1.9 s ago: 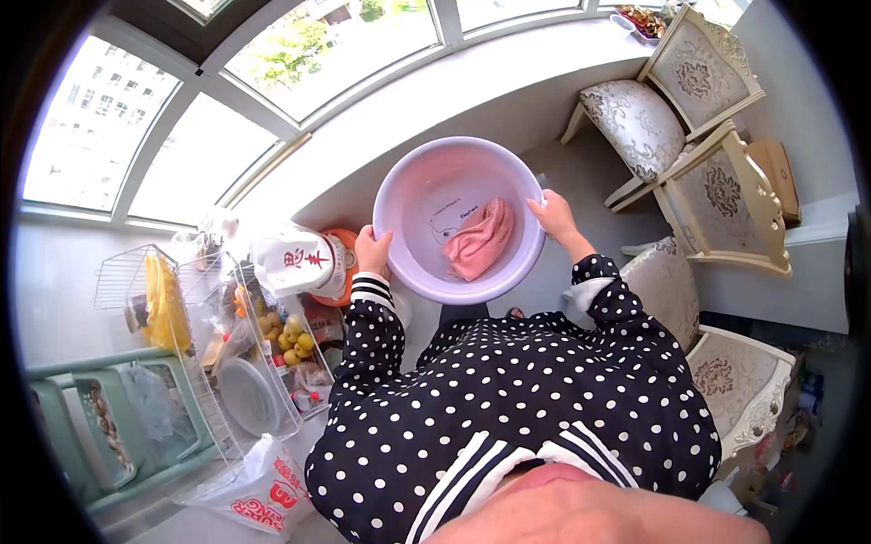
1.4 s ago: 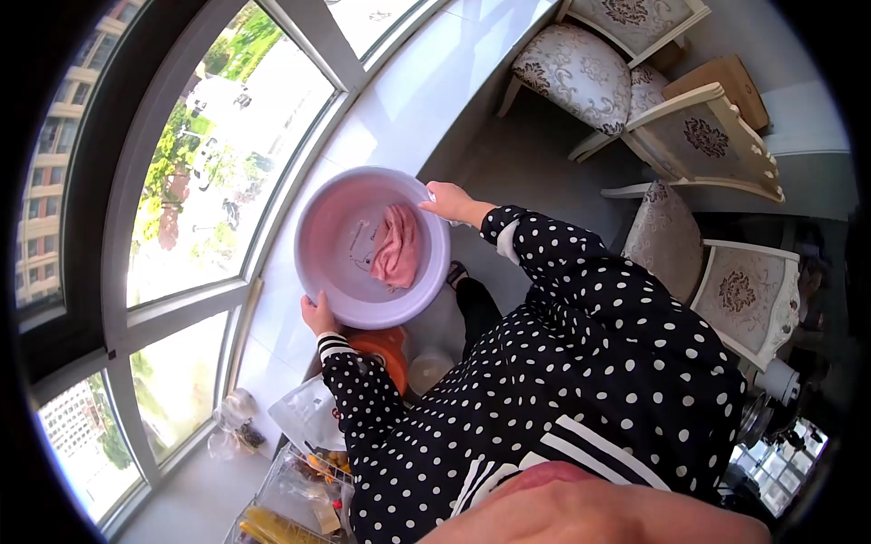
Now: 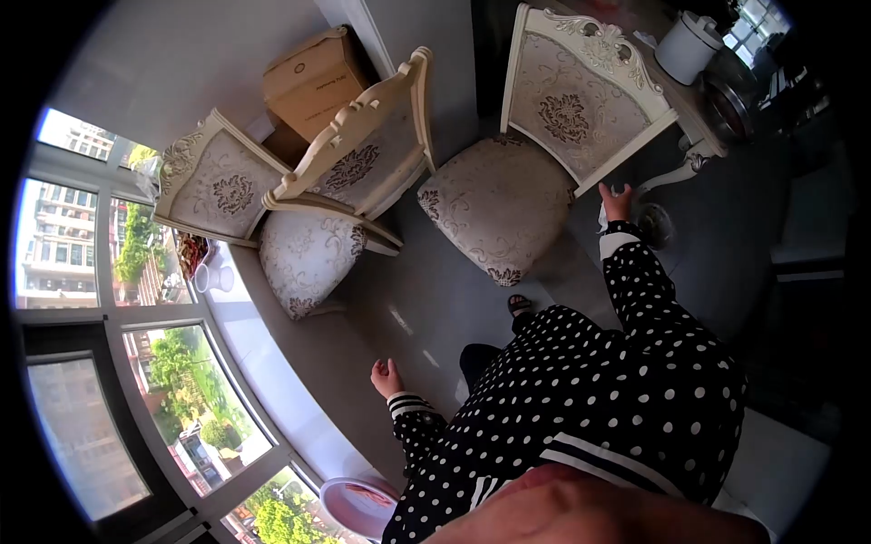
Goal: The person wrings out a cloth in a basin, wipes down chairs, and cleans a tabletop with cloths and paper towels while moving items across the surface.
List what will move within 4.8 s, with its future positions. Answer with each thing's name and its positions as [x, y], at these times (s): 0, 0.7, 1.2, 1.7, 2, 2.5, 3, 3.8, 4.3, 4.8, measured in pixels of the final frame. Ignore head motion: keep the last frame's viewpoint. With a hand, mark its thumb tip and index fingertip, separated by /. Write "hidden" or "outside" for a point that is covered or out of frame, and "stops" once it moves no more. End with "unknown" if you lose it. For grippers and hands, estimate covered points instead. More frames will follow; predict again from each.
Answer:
ornate cream upholstered chair: [538, 156] [539, 154] [543, 155] [544, 156] [545, 155] [555, 158] [573, 159] [564, 159] [570, 153] [532, 142]
crumpled white paper towel: [603, 218] [643, 166] [655, 155] [655, 141] [653, 141] [654, 138] [666, 146] [658, 144] [658, 144] [622, 109]
left hand: [389, 359]/[381, 359] [430, 187]/[417, 187] [461, 220]/[444, 225] [498, 210]/[475, 203] [515, 109]/[484, 89] [511, 104]/[490, 96] [534, 87]/[512, 75] [410, 275]/[403, 284] [522, 51]/[499, 42] [467, 64]/[459, 65]
right hand: [600, 184]/[625, 183] [644, 130]/[659, 132] [654, 122]/[661, 118] [645, 109]/[649, 102] [647, 110]/[653, 104] [659, 101]/[654, 107] [670, 116]/[666, 123] [664, 109]/[664, 113] [663, 112]/[664, 118] [620, 76]/[619, 74]

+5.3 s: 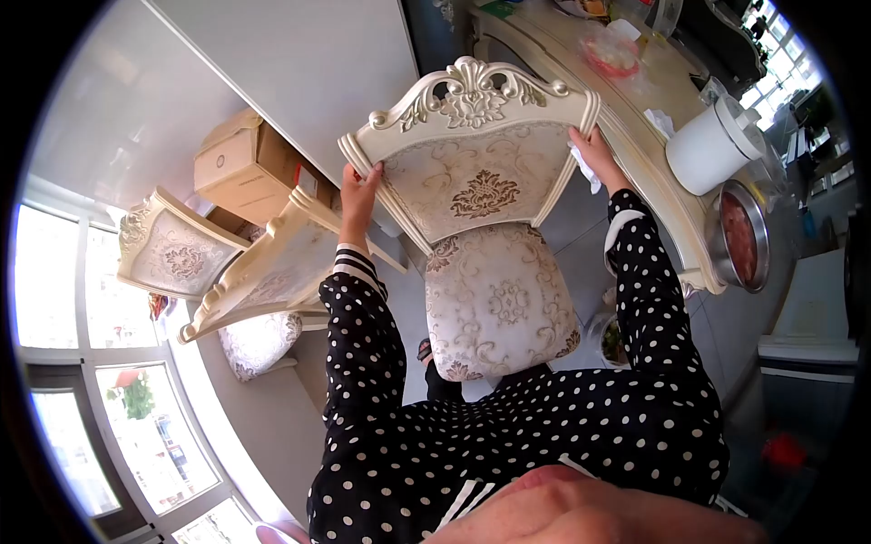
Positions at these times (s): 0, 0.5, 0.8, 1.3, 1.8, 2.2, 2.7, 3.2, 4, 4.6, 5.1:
crumpled white paper towel: [587, 167] [578, 187] [514, 327] [454, 430] [242, 473] [212, 437] [218, 415] [204, 429] [225, 479] [400, 320] [453, 368]
clear plastic sheet: hidden hidden hidden hidden hidden hidden [242, 181] [177, 183] [305, 427] [499, 282] [510, 303]
left hand: [379, 168]/[371, 163] [358, 190]/[351, 186] [449, 314]/[429, 290] [433, 436]/[426, 418] [233, 473]/[231, 454] [203, 438]/[204, 431] [212, 415]/[215, 408] [194, 420]/[198, 419] [254, 457]/[255, 449] [447, 322]/[455, 312] [482, 361]/[487, 351]
right hand: [571, 128]/[577, 128] [557, 152]/[559, 140] [502, 309]/[501, 301] [445, 416]/[435, 410] [226, 461]/[224, 451] [159, 248]/[165, 245] [216, 202]/[227, 183] [125, 191]/[128, 185] [298, 496]/[279, 487] [590, 286]/[581, 274] [565, 318]/[562, 307]

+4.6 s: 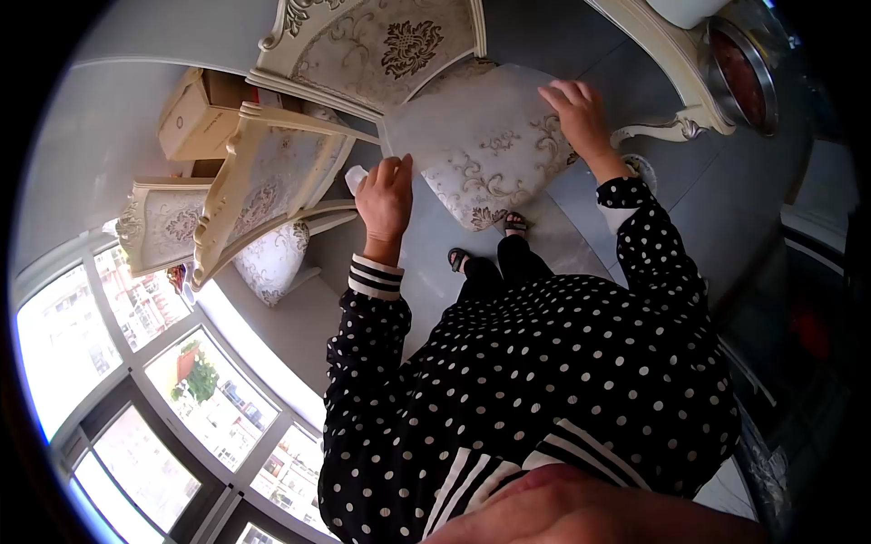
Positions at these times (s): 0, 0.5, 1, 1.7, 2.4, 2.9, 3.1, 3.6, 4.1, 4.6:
lilac plastic basin: [351, 454] [351, 454] [351, 454] [351, 454] [353, 448] [390, 389] [431, 340] [503, 205] [510, 141] [509, 139]
crumpled white paper towel: [357, 180] [451, 224] [453, 289] [392, 467] [379, 480] [401, 437] [418, 396] [450, 265] [467, 196] [453, 179]
clear plastic sheet: [470, 125] [501, 150] [502, 134] [502, 134] [502, 134] [502, 134] [502, 134] [502, 134] hidden hidden
left hand: [404, 169]/[409, 157] [479, 211]/[482, 199] [438, 269]/[444, 271] [378, 474]/[384, 480] [366, 478]/[366, 478] [385, 428]/[380, 426] [404, 383]/[398, 379] [443, 239]/[435, 236] [461, 175]/[452, 174] [460, 153]/[457, 152]
right hand: [557, 107]/[544, 96] [558, 155]/[553, 144] [494, 210]/[492, 203] [353, 431]/[351, 421] [344, 439]/[341, 431] [414, 386]/[408, 366] [478, 344]/[471, 324] [568, 211]/[565, 186] [564, 138]/[561, 122] [556, 121]/[554, 121]

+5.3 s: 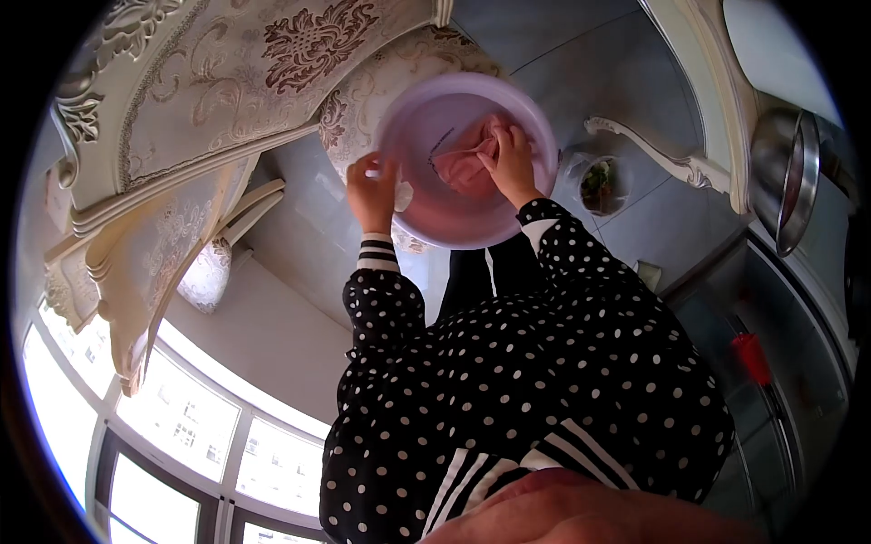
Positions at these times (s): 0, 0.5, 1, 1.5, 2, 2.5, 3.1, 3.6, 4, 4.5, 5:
pink cloth: [472, 156] [457, 157] [466, 156] [452, 180] [453, 157] [458, 158] [458, 156] [441, 152] [446, 156] [440, 148] [445, 140]
crumpled white paper towel: [401, 194] [450, 261] [461, 248] [465, 257] [477, 273] [464, 262] [470, 268] [479, 254] [495, 265] [480, 275] hidden
left hand: [394, 160]/[375, 155] [455, 222]/[456, 211] [436, 215]/[454, 216] [447, 215]/[480, 217] [468, 209]/[490, 214] [489, 214]/[482, 207] [478, 200]/[487, 209] [500, 198]/[490, 180] [496, 211]/[501, 209] [503, 212]/[497, 197] [485, 190]/[457, 188]
right hand: [483, 158]/[486, 131] [487, 179]/[490, 177] [485, 171]/[490, 169] [503, 251]/[498, 240] [505, 156]/[483, 157] [460, 174]/[456, 167] [490, 176]/[473, 159] [451, 166]/[457, 156] [465, 192]/[460, 187] [447, 179]/[448, 173] [472, 135]/[470, 137]

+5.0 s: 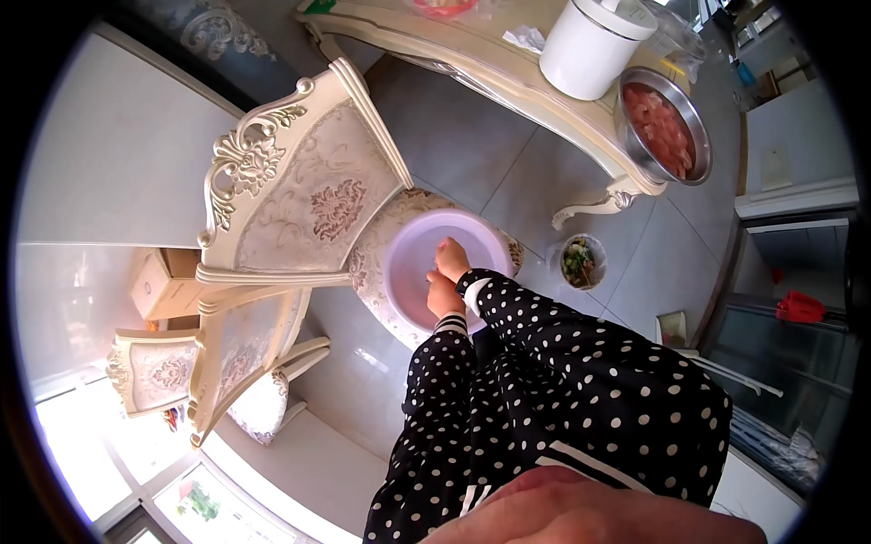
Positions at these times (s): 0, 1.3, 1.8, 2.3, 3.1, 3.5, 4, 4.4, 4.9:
pink cloth: [442, 272] [673, 317] [735, 283] [763, 190] [756, 101] [737, 64] [710, 22] outside outside
crumpled white paper towel: hidden [670, 307] [739, 268] [758, 186] [748, 110] [732, 67] [706, 22] [680, 0] outside
left hand: [455, 274]/[438, 280] [676, 293]/[670, 285] [740, 240]/[744, 247] [763, 170]/[756, 175] [751, 106]/[739, 95] [734, 64]/[729, 62] [709, 19]/[701, 17] outside outside
right hand: [438, 245]/[439, 247] [682, 296]/[667, 285] [743, 278]/[733, 272] [768, 185]/[760, 183] [758, 95]/[754, 96] [736, 60]/[735, 57] [707, 15]/[700, 16] outside outside

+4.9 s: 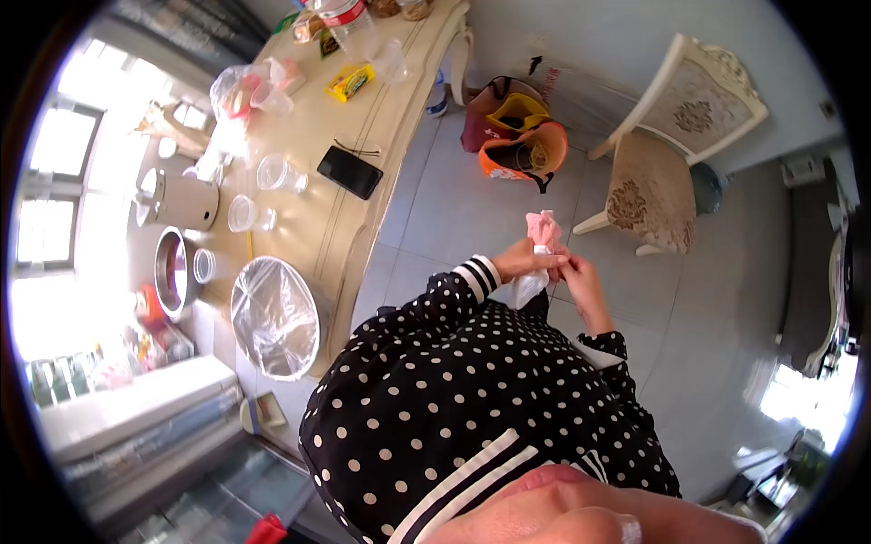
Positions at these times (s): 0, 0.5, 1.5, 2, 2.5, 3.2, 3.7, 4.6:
pink cloth: [546, 235] [528, 165] [499, 136] [505, 128] [522, 106] [479, 189] [316, 263] [301, 259]
crumpled white paper towel: [531, 279] [523, 211] [464, 190] [465, 181] [542, 152] [462, 270] [352, 374] [303, 378]
left hand: [564, 261]/[564, 263] [531, 176]/[527, 175] [454, 164]/[444, 158] [468, 149]/[460, 154] [559, 132]/[540, 132] [437, 254]/[439, 253] [323, 379]/[324, 374] [283, 371]/[280, 373]
right hand: [561, 252]/[554, 261] [553, 150]/[543, 157] [520, 107]/[512, 102] [537, 96]/[526, 88] [519, 94]/[514, 96] [455, 188]/[450, 204] [337, 281]/[315, 267] [275, 280]/[279, 276]

